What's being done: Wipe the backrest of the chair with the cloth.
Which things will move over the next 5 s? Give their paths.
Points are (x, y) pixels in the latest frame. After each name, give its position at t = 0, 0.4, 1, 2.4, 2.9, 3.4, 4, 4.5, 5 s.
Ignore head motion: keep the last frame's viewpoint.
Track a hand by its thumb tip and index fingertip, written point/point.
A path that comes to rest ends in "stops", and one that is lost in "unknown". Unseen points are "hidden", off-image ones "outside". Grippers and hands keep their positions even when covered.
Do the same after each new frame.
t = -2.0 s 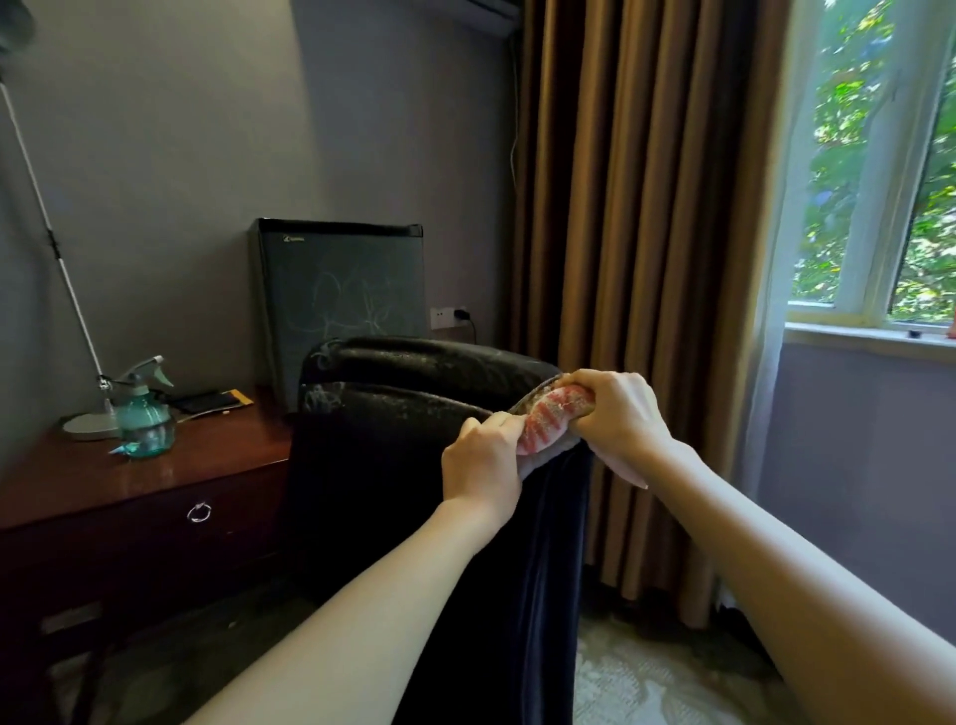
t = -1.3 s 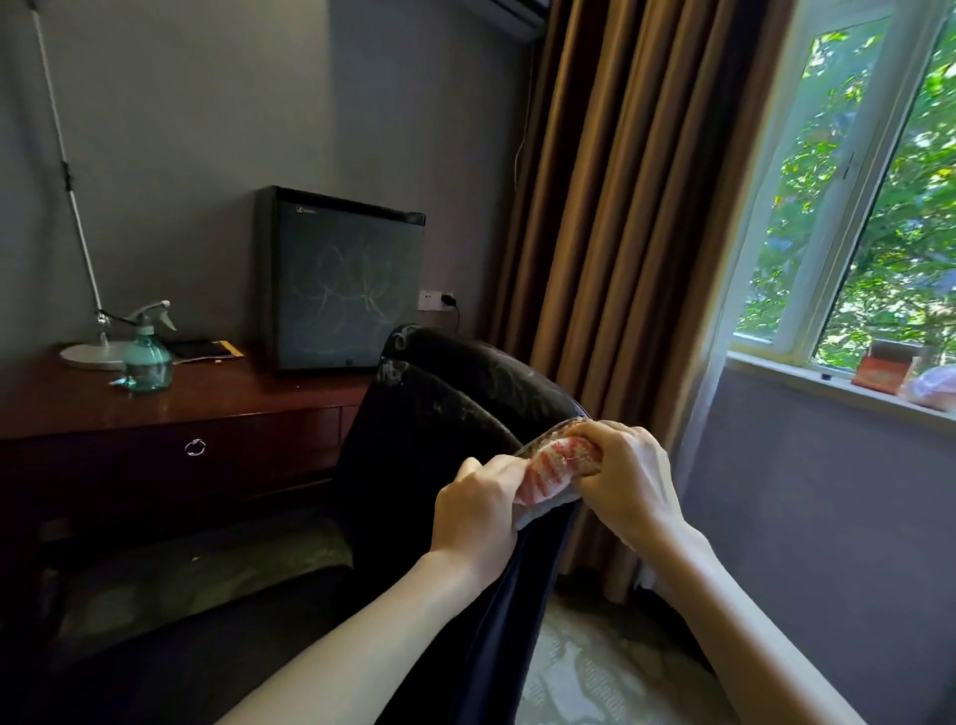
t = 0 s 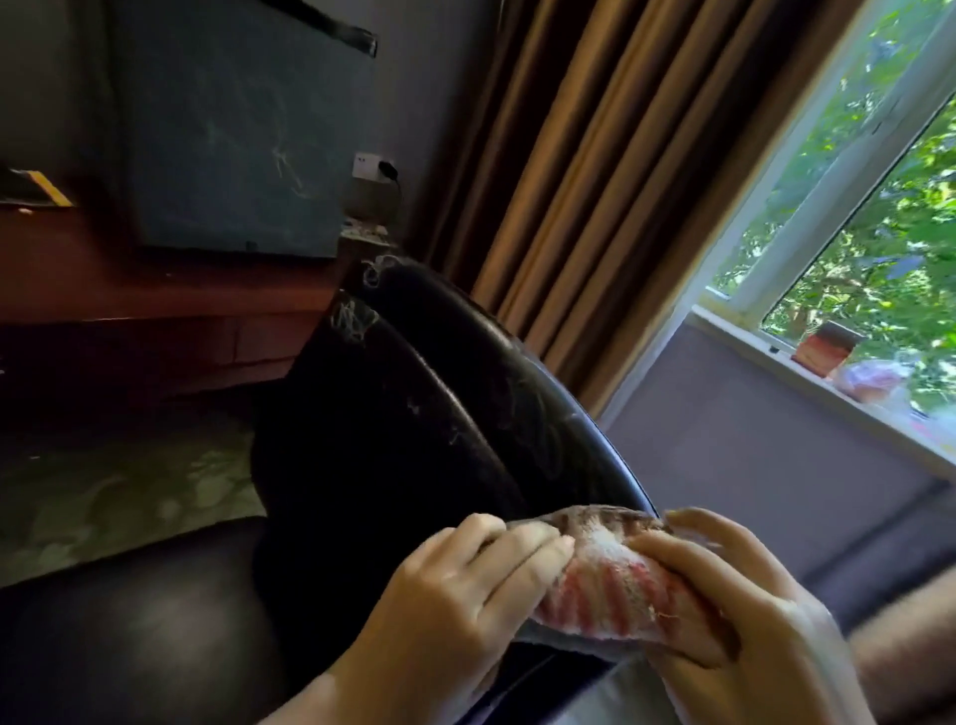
red-striped cleaning cloth: (605, 586) (606, 576) (613, 595) (523, 428) (517, 398) (566, 444) (640, 568) (521, 321) (547, 407)
left hand: (531, 563)/(568, 535) (531, 570)/(572, 514) (569, 621)/(582, 556) (483, 452)/(503, 427) (479, 424)/(492, 399) (522, 481)/(535, 454) (595, 621)/(608, 588) (471, 345)/(487, 321) (512, 447)/(526, 431)
right hand: (636, 612)/(627, 524) (647, 625)/(611, 532) (640, 617)/(597, 546) (549, 413)/(510, 391) (547, 394)/(503, 361) (579, 447)/(543, 407) (671, 579)/(628, 533) (552, 330)/(516, 289) (584, 403)/(536, 376)

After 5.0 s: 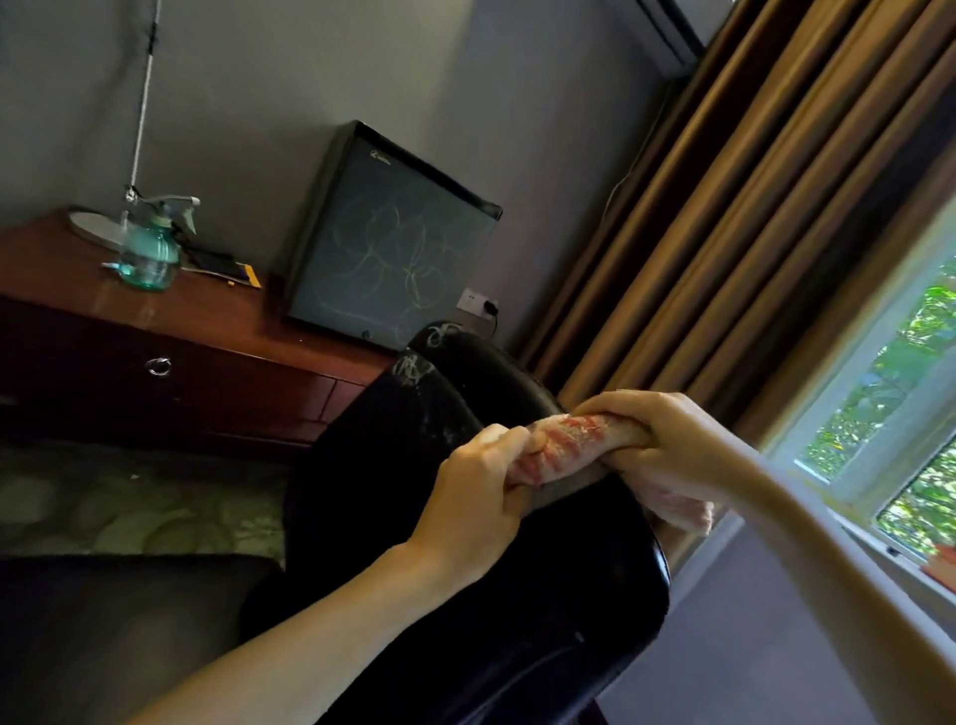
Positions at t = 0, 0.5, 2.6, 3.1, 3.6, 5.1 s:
red-striped cleaning cloth: (571, 451) (576, 471) hidden (542, 601) (420, 432) (475, 576)
right hand: (608, 457)/(565, 421) (611, 476)/(571, 435) unknown

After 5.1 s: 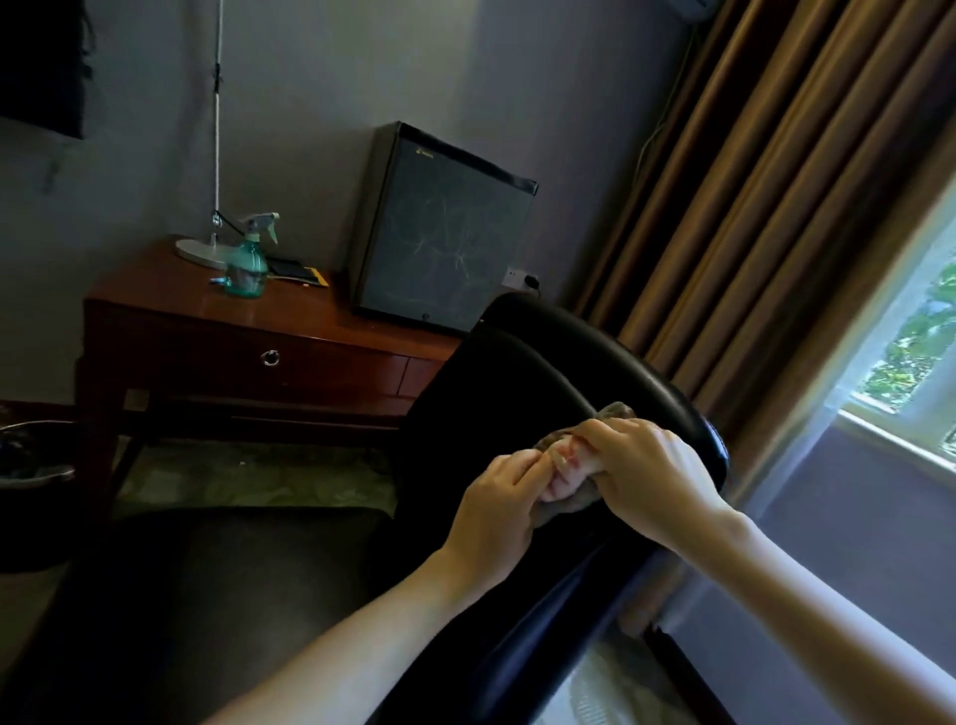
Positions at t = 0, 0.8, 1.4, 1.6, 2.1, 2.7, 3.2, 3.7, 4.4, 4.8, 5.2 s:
red-striped cleaning cloth: (569, 468) (511, 414) (443, 354) (449, 365) (495, 481) (496, 567) (449, 445) (418, 394) (485, 558) (491, 598) (468, 606)
left hand: (547, 502)/(559, 458) (497, 444)/(504, 413) (437, 373)/(436, 359) (439, 392)/(440, 375) (481, 516)/(488, 491) (504, 621)/(482, 571) (438, 465)/(439, 445) (411, 410)/(406, 392) (482, 590)/(472, 559) (502, 663)/(477, 617) (478, 691)/(452, 624)
right hand: (585, 468)/(578, 446) (508, 419)/(508, 395) (452, 347)/(446, 337) (459, 361)/(446, 351) (509, 478)/(480, 458) (512, 565)/(477, 537) (460, 439)/(439, 426) (431, 387)/(413, 375) (504, 558)/(477, 538) (528, 625)/(486, 578) (492, 613)/(450, 588)

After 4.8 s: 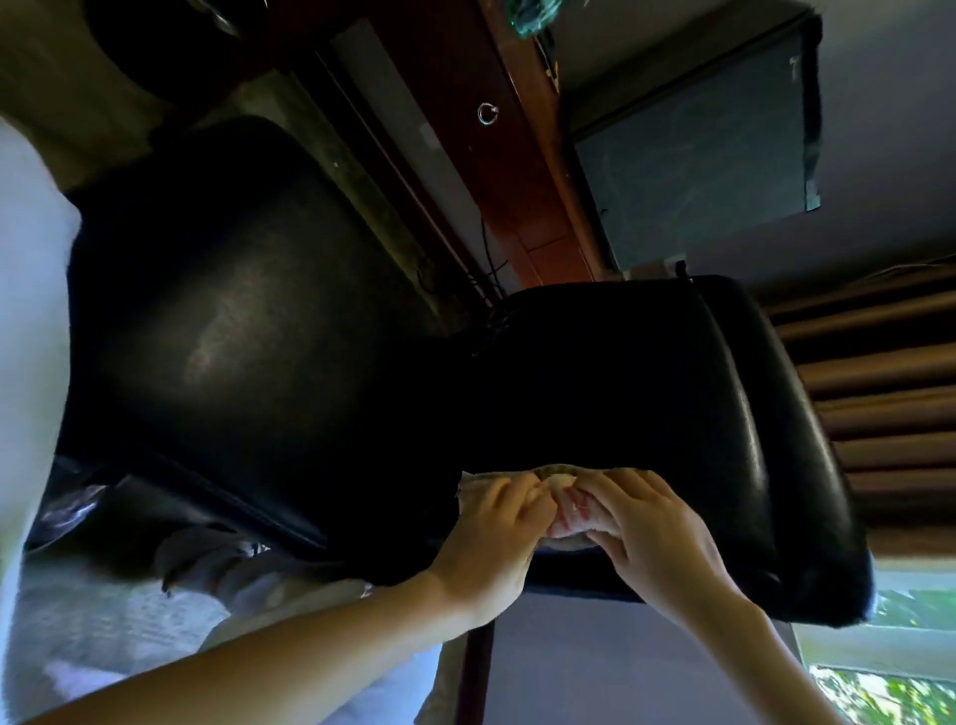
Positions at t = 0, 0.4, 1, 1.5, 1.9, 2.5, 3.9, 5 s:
red-striped cleaning cloth: (569, 507) (533, 489) (545, 346) (554, 299) (521, 421) (498, 515) (500, 317) (417, 507)
left hand: (535, 551)/(553, 510) (483, 542)/(514, 489) (507, 357)/(534, 333) (525, 308)/(536, 291) (495, 430)/(510, 415) (464, 531)/(476, 512) (478, 329)/(483, 316) (408, 514)/(396, 520)
right hand: (582, 551)/(578, 491) (549, 512)/(535, 466) (561, 358)/(548, 330) (568, 306)/(563, 285) (535, 420)/(524, 396) (524, 554)/(508, 497) (517, 317)/(507, 301) (439, 486)/(425, 459)

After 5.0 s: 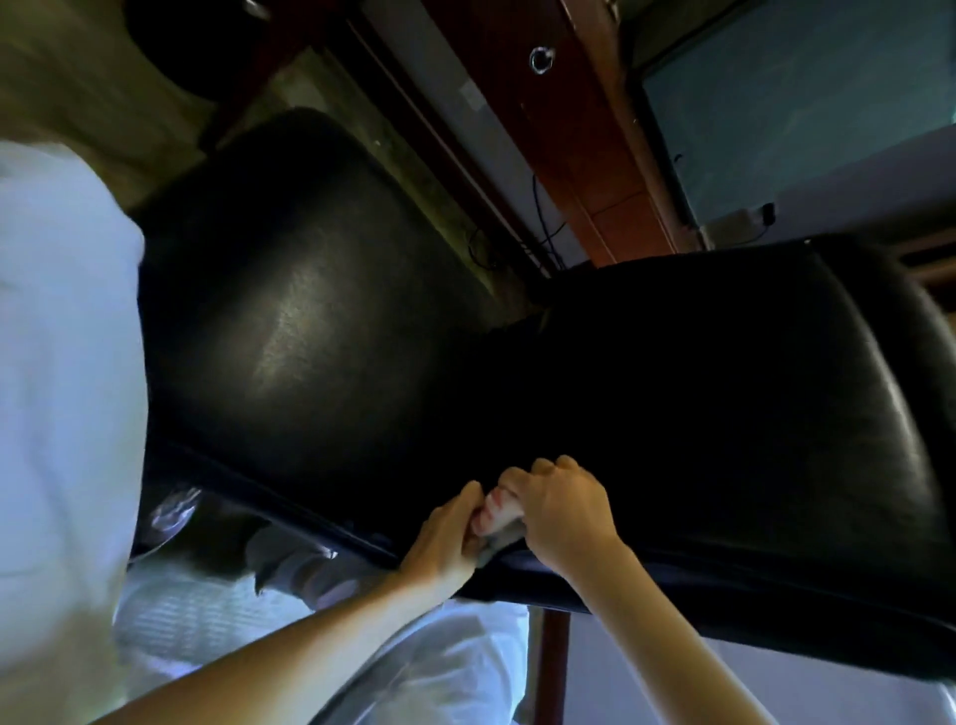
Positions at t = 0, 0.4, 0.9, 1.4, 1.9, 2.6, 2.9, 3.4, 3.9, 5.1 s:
red-striped cleaning cloth: (497, 519) (516, 540) (507, 488) (543, 335) (544, 327) (508, 523) (627, 537) outside outside outside
black leather swivel chair: (665, 433) (665, 433) (665, 433) (665, 433) (665, 433) (665, 433) (665, 433) (665, 433) (629, 421) (548, 447)
left hand: (488, 525)/(476, 530) (499, 543)/(503, 537) (494, 493)/(490, 513) (529, 346)/(533, 337) (531, 349)/(529, 334) (499, 506)/(490, 532) (582, 527)/(597, 525) (918, 549)/outside outside outside
right hand: (521, 497)/(502, 467) (542, 581)/(520, 534) (537, 525)/(514, 481) (544, 329)/(539, 315) (559, 314)/(546, 307) (534, 504)/(518, 471) (678, 566)/(648, 516) outside outside outside

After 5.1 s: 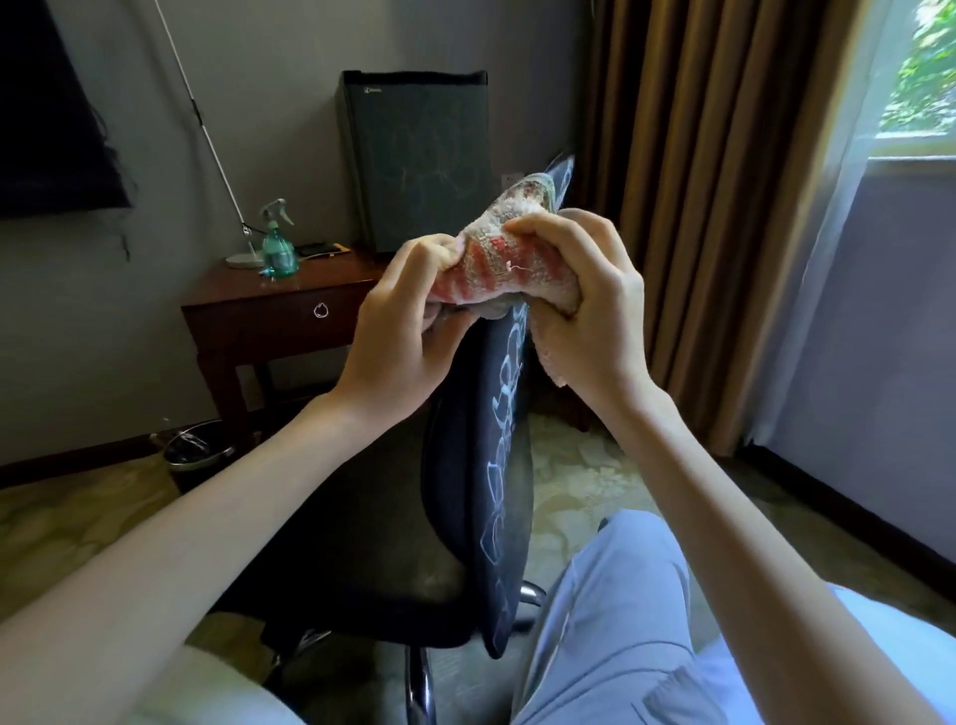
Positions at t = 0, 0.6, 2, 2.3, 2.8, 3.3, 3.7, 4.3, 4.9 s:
red-striped cleaning cloth: (500, 262) (408, 391) (280, 525) (300, 581) (226, 354) (255, 363) (300, 520) (222, 406) (260, 378)
black leather swivel chair: (481, 419) (474, 418) (445, 374) (457, 376) (470, 398) (470, 385) (458, 394) (442, 419) (434, 424)
left hand: (477, 298)/(455, 254) (397, 432)/(371, 405) (257, 555)/(242, 541) (269, 633)/(262, 603) (199, 388)/(173, 346) (208, 385)/(206, 349) (221, 550)/(269, 511) (165, 445)/(176, 397) (204, 412)/(221, 369)
right hand: (542, 293)/(524, 221) (440, 409)/(416, 368) (323, 512)/(297, 497) (336, 573)/(310, 560) (303, 358)/(252, 306) (320, 383)/(297, 335) (335, 520)/(321, 483) (291, 401)/(248, 365) (331, 387)/(297, 343)

